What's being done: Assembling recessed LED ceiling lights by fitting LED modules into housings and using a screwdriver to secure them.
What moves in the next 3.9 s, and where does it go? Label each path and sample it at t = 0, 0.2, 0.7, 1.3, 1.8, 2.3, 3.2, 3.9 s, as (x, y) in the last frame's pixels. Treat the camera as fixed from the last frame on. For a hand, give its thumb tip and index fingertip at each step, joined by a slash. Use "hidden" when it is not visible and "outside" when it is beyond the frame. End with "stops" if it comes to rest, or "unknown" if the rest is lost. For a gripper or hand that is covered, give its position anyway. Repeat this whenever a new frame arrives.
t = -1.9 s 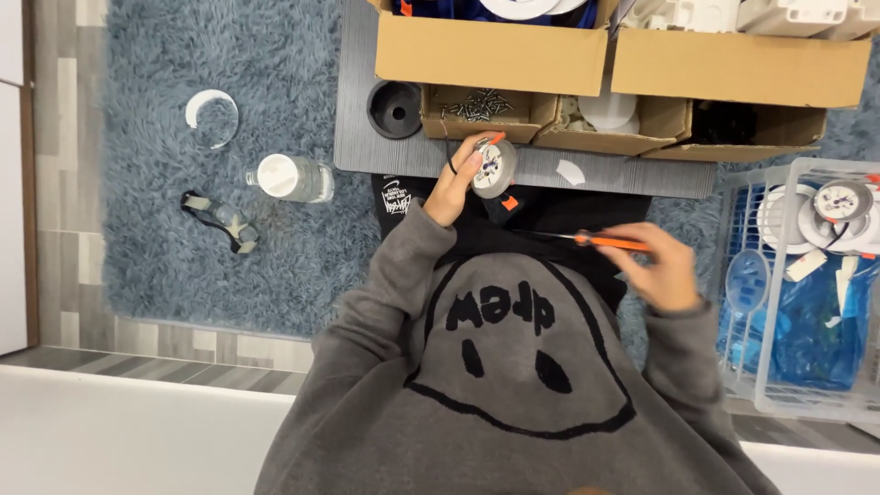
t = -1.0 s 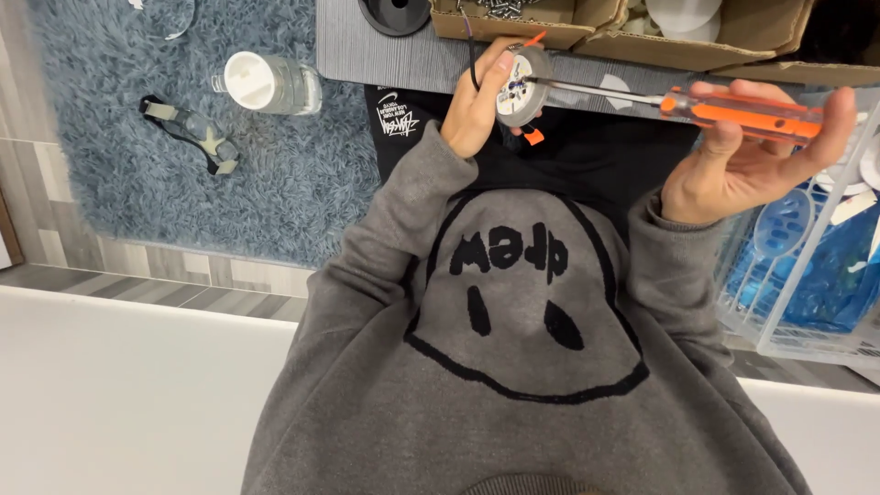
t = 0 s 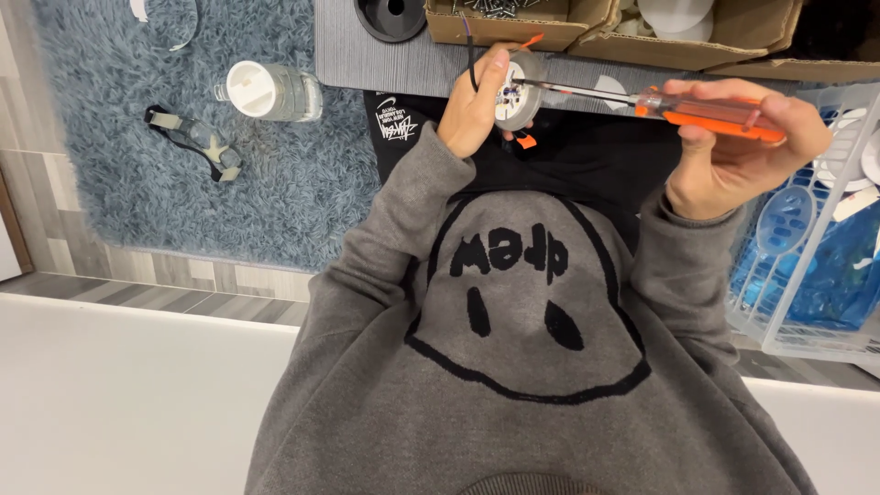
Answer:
orange-handled screwdriver: (671, 109) (657, 127) (662, 134) stops
left hand: (505, 56)/(533, 71) (508, 56)/(538, 63) (508, 56)/(532, 70) (508, 56)/(533, 71) (507, 56)/(533, 68) (505, 57)/(530, 63) (506, 58)/(531, 61) (503, 61)/(527, 52)
right hand: (692, 125)/(769, 106) (683, 144)/(756, 133) (693, 159)/(774, 139) (695, 156)/(776, 138) (692, 159)/(771, 139) (680, 154)/(758, 138) (680, 157)/(755, 143) (658, 150)/(745, 133)

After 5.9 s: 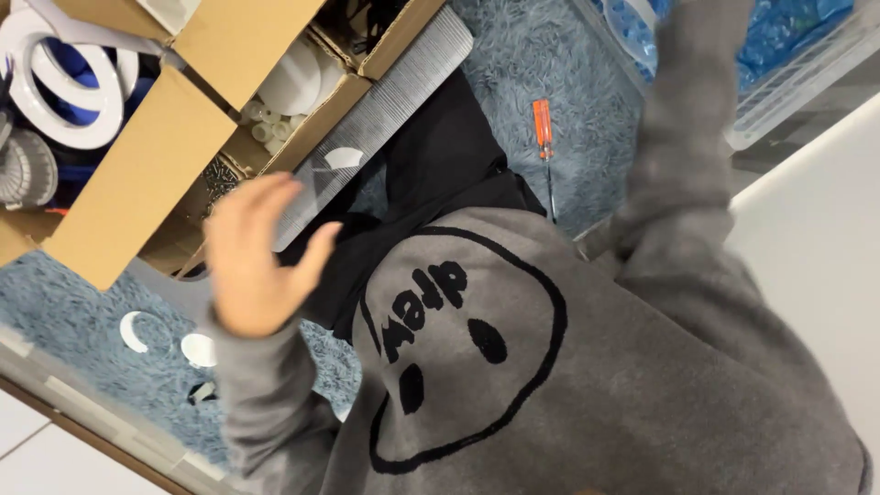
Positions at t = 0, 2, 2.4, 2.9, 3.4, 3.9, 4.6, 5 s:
grey LED housing with orange clips: hidden hidden hidden (359, 240) (374, 244) (316, 226) (311, 210) (305, 206)
white trim ring: hidden outside (387, 233) (312, 294) (279, 314) (264, 318) (271, 312) (248, 358)
frosted diffuser disc: hidden outside (420, 206) (379, 228) (338, 250) (311, 268) (331, 260) (352, 253)
left hand: (336, 219)/(298, 184) (359, 188)/(347, 176) (449, 232)/(402, 180) (388, 293)/(311, 219) (308, 290)/(285, 223) (279, 300)/(258, 270) (308, 291)/(280, 263) (322, 306)/(267, 291)

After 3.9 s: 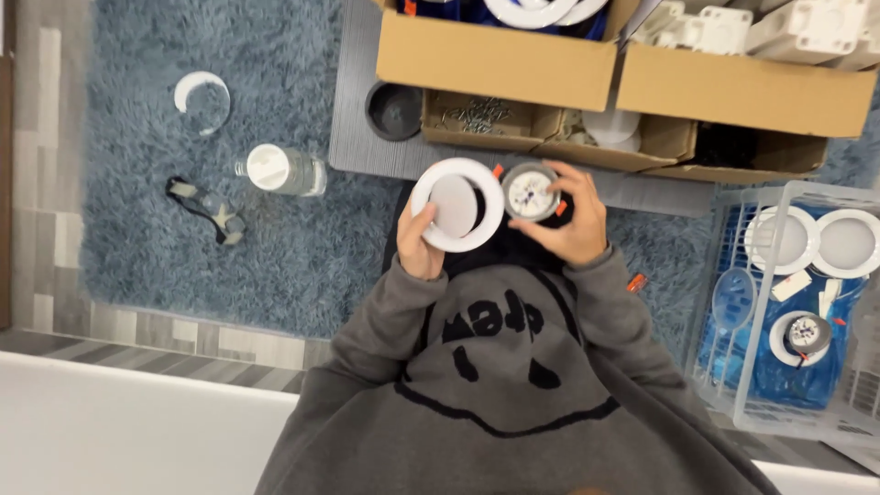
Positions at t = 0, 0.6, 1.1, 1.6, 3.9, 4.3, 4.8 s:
orange-handled screwdriver: (634, 285) (634, 285) hidden hidden (629, 291) (655, 248) (644, 173)
grey LED housing with orange clips: (531, 191) (531, 179) (528, 172) (528, 172) (528, 172) (526, 171) (532, 178)
white trim ring: (457, 205) (474, 207) (498, 217) (496, 218) hidden hidden hidden
frosted diffuser disc: (452, 206) (477, 217) (541, 232) (605, 129) stops
left hand: (430, 201)/(431, 168) (459, 218)/(454, 181) (497, 240)/(485, 193) (472, 237)/(478, 195) unknown
right hand: (513, 218)/(552, 193) (516, 213)/(561, 176) (580, 228)/(587, 225) (543, 232)/(559, 177) (629, 281)/(657, 282) (678, 242)/(689, 220) (707, 205)/(720, 172)

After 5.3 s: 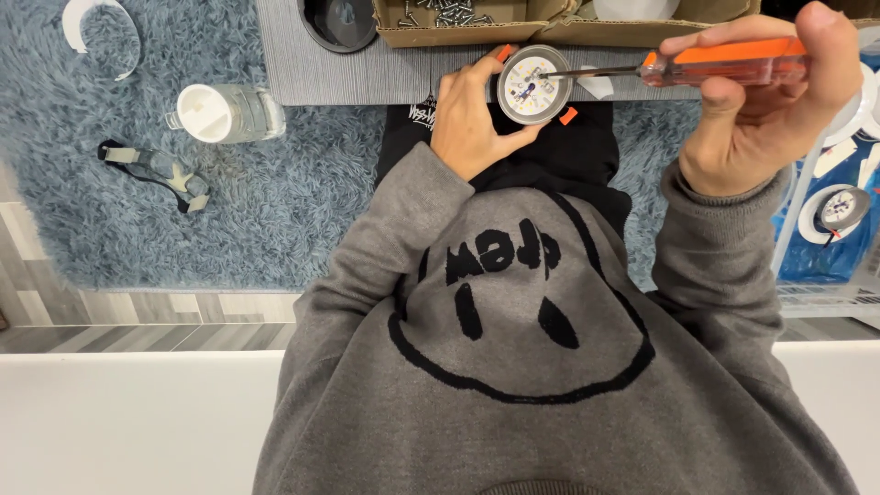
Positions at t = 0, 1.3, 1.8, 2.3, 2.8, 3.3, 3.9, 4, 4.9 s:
orange-handled screwdriver: (677, 67) (687, 77) (646, 90) (615, 113) (643, 94) (632, 90) (625, 97) (619, 98) (796, 113)
left hand: (544, 124)/(498, 63) (541, 120)/(502, 67) (541, 120)/(520, 57) (540, 120)/(524, 52) (535, 121)/(524, 54) stops
right hand: (725, 86)/(810, 22) (685, 89)/(808, 21) (642, 100)/(733, 47) (578, 118)/(657, 91) (625, 110)/(744, 59) (615, 103)/(722, 49) (606, 110)/(702, 65) (603, 111)/(688, 63) (820, 107)/outside

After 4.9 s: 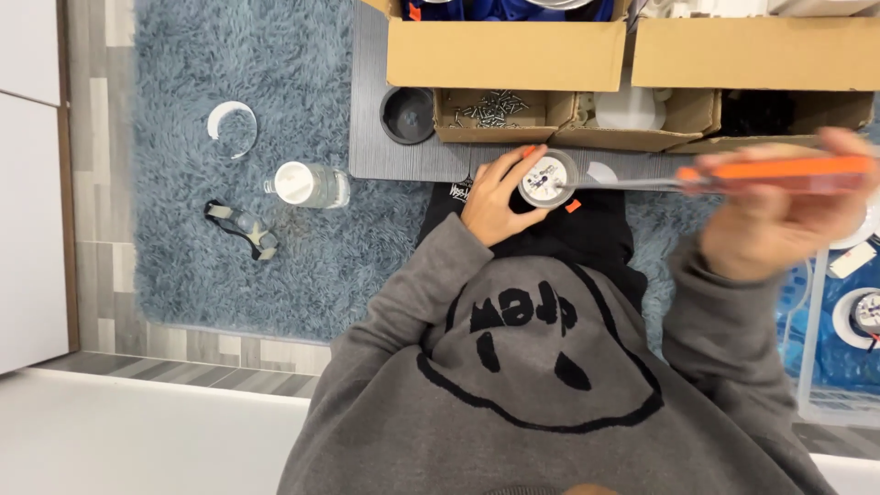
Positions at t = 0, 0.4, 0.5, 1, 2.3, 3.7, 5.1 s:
orange-handled screwdriver: (722, 177) (612, 232) (562, 241) (527, 234) (557, 240) (535, 245) (535, 245)
grey LED housing with orange clips: (547, 179) (499, 190) (477, 173) (429, 4) outside outside hidden
wide white trim ring: (830, 213) (830, 213) (830, 213) (830, 213) (791, 213) (616, 239) (540, 191)
wide frosted diffuser disc: (831, 213) (831, 213) (831, 213) (831, 213) hidden (616, 244) (544, 192)
left hand: (549, 206)/(540, 153) (508, 225)/(500, 162) (474, 208)/(477, 141) (473, 41)/outside (549, 245)/(558, 231) (605, 286)/(662, 228) (486, 173)/(554, 130)
right hand: (761, 184)/(816, 149) (605, 246)/(602, 209) (553, 249)/(546, 220) (516, 241)/(511, 221) (834, 218)/(853, 229) (647, 226)/(654, 211) (672, 277)/(693, 201)

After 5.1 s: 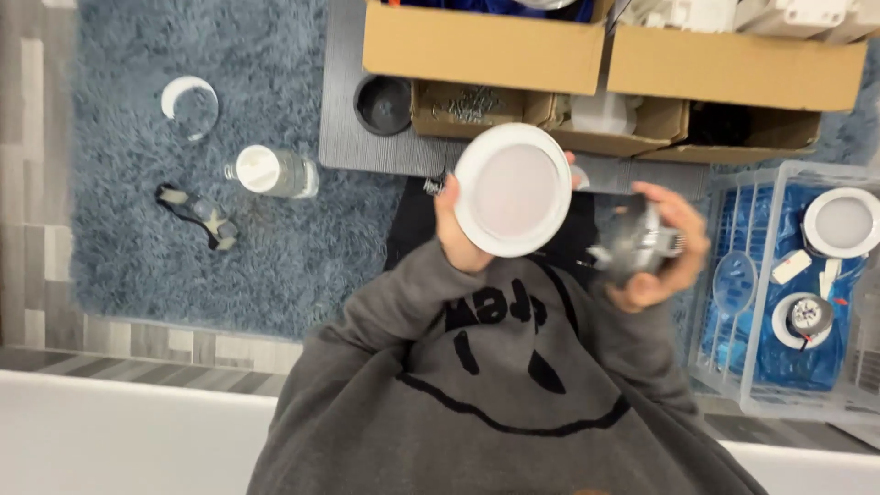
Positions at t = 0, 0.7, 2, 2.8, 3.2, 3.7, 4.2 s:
orange-handled screwdriver: (505, 245) (505, 245) (505, 245) (505, 245) (505, 245) (487, 239) (480, 238)
wide white trim ring: (512, 190) (495, 201) (527, 194) (535, 188) (543, 211) hidden hidden
wide frosted diffuser disc: (516, 191) (493, 201) (594, 114) stops
left hand: (459, 169)/(528, 130) (462, 177)/(485, 170) (480, 200)/(495, 185) (491, 212)/(489, 196) (493, 208)/(494, 194) unknown
right hand: (636, 280)/(657, 207) (612, 233)/(631, 216) (563, 203)/(567, 178) (565, 208)/(578, 186) (563, 213)/(576, 194) (495, 246)/(493, 224) (478, 251)/(482, 233)

